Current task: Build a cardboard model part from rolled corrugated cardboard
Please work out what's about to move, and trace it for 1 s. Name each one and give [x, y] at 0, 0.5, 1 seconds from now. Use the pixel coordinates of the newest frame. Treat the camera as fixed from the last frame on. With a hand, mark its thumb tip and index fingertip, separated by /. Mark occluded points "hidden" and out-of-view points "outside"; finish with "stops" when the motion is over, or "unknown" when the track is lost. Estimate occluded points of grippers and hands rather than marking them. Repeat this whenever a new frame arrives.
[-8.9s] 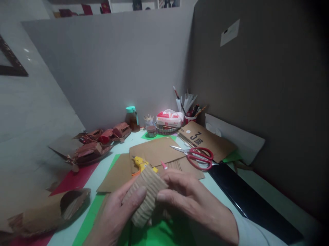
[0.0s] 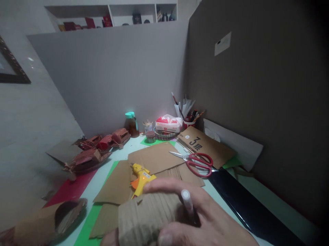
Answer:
curved corrugated cardboard piece: [149, 219] [155, 205] [146, 213]
white marker with pink band: [189, 206] [186, 198] [174, 203]
right hand: [159, 241]/[152, 188] [155, 218]/[151, 184] [151, 223]/[146, 191]

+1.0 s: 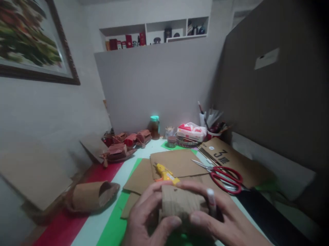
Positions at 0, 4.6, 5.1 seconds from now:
curved corrugated cardboard piece: [184, 204] [194, 208] [180, 199]
white marker with pink band: [212, 203] [223, 186] [201, 191]
right hand: [189, 213]/[181, 187] [201, 182]/[189, 181] [187, 222]/[183, 175]

